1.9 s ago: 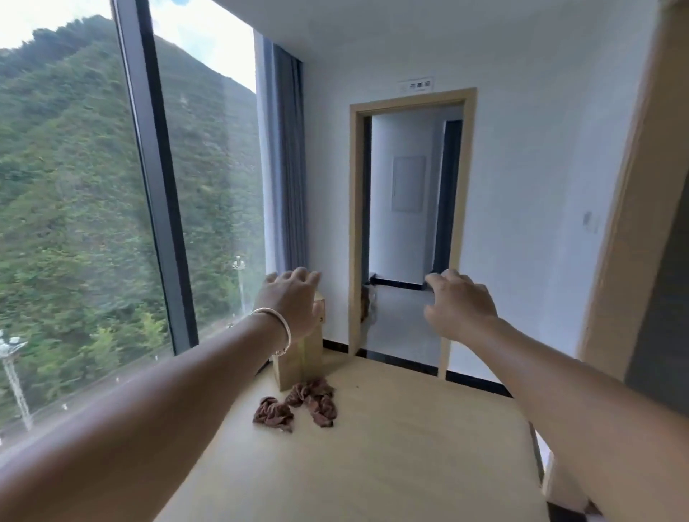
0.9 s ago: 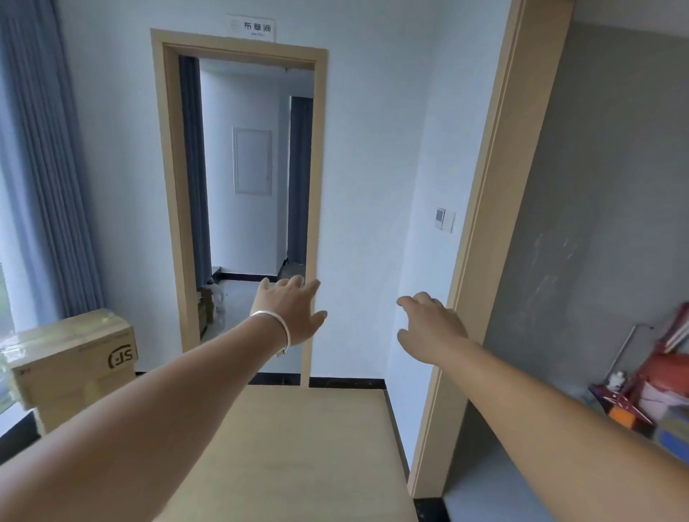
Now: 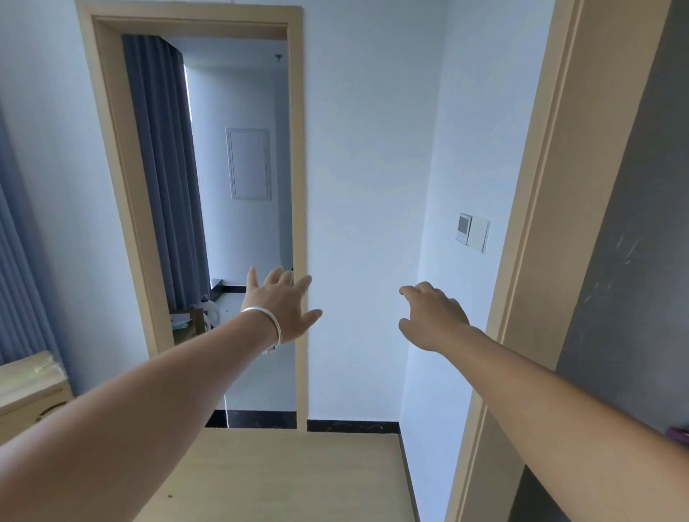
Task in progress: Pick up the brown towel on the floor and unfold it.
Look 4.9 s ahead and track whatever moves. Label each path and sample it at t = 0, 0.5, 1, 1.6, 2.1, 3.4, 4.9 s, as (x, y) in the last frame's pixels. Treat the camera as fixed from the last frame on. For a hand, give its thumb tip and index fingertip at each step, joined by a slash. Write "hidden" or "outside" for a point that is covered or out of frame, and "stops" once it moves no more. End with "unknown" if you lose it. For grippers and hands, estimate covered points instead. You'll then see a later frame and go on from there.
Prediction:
left hand: (320, 306)/(309, 275) (346, 265)/(339, 244) (332, 244)/(327, 230) (249, 252)/(238, 242) (162, 288)/(140, 280) outside outside
right hand: (407, 316)/(403, 287) (409, 277)/(408, 260) (375, 249)/(376, 236) (276, 249)/(269, 241) (199, 274)/(186, 266) (123, 488)/(112, 495) outside

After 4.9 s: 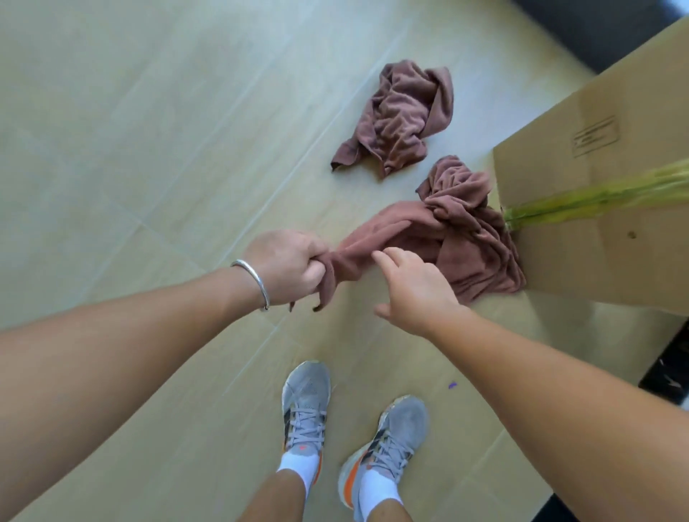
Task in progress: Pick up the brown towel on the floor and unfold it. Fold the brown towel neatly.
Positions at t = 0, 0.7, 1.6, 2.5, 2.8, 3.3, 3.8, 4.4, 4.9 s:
brown towel: (396, 235) (81, 305) hidden outside (76, 409) (98, 369) (146, 333) (109, 310) (101, 320)
left hand: (318, 262)/(312, 270) outside/(9, 256) outside outside outside outside/(3, 384) (154, 362)/(136, 344) (157, 360)/(131, 342) (118, 389)/(111, 365)
right hand: (371, 304)/(376, 250) (59, 219)/(67, 203) unknown

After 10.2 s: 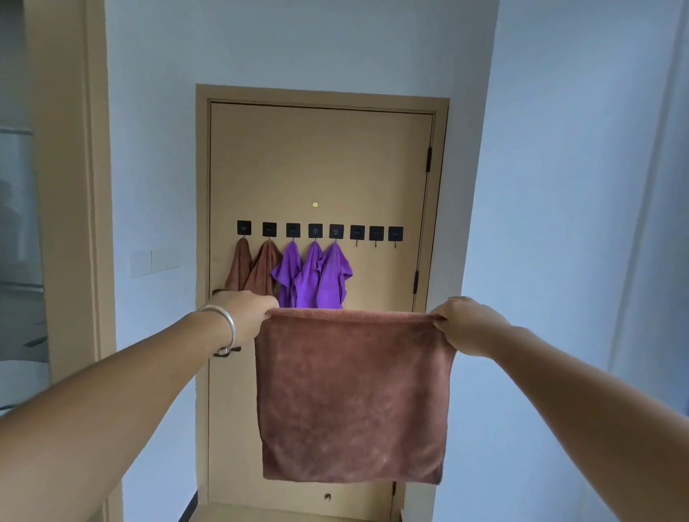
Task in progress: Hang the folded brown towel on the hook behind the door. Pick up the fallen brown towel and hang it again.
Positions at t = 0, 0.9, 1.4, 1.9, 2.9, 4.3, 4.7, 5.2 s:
brown towel: (353, 395) (347, 349) (354, 338) (360, 303) (351, 313) (339, 492) stops
left hand: (260, 307)/(269, 317) (308, 275)/(307, 281) (318, 264)/(316, 266) (318, 252)/(326, 252) (343, 256)/(345, 256) (346, 361)/(351, 360) (333, 416)/(337, 414) (324, 484)/(325, 474)
right hand: (439, 314)/(434, 326) (403, 277)/(401, 285) (398, 266)/(391, 271) (390, 251)/(381, 250) (362, 256)/(360, 251) (374, 358)/(377, 355) (371, 415)/(373, 413) (368, 482)/(372, 474)

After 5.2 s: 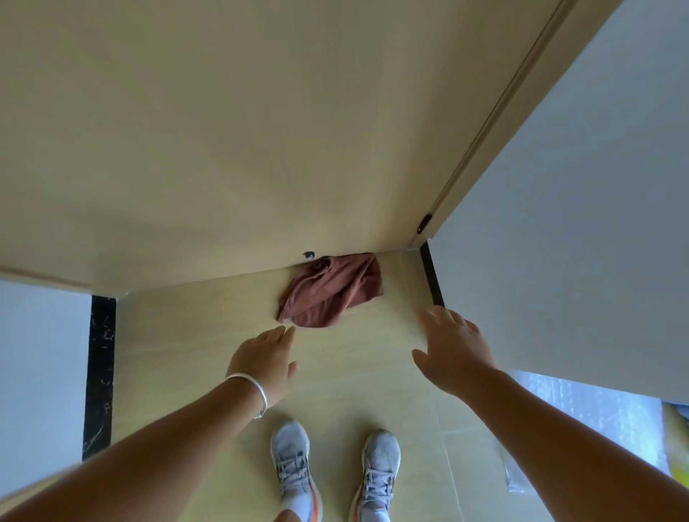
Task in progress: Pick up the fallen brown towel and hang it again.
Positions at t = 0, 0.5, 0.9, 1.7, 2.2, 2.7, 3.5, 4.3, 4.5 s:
brown towel: (331, 287) (331, 287) (327, 294) (333, 316) (335, 321) (342, 320) hidden hidden hidden
left hand: (298, 354)/(294, 318) (303, 312)/(296, 292) (318, 283)/(309, 276) (330, 284)/(331, 272) (337, 290)/(341, 278) (307, 296)/(304, 299) unknown
right hand: (411, 343)/(414, 307) (361, 325)/(362, 303) (357, 297)/(347, 284) (379, 284)/(380, 276) (370, 301)/(377, 283) (379, 310)/(381, 296) unknown

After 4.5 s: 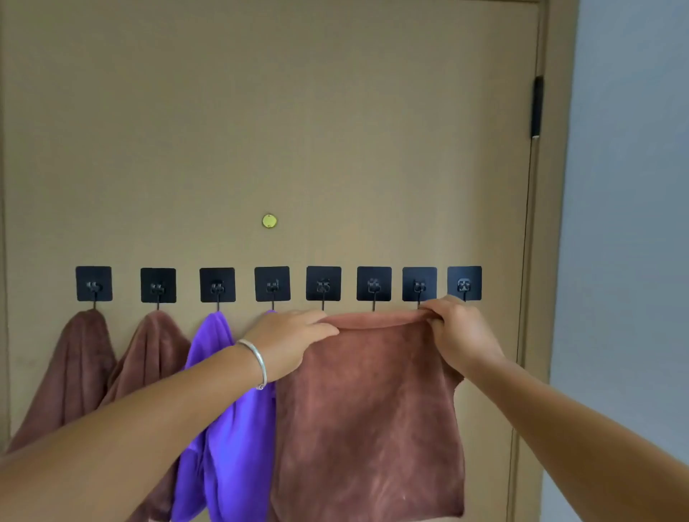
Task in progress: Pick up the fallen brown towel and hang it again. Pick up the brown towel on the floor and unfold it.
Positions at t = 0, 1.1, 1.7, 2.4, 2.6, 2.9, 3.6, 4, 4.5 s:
brown towel: (369, 418) (375, 393) (366, 413) (366, 413) (366, 413) hidden hidden hidden hidden
left hand: (294, 334)/(339, 330) (360, 369)/(353, 368) (405, 348)/(406, 319) outside unknown
right hand: (438, 312)/(417, 304) (402, 366)/(401, 353) (457, 363)/(463, 324) outside unknown

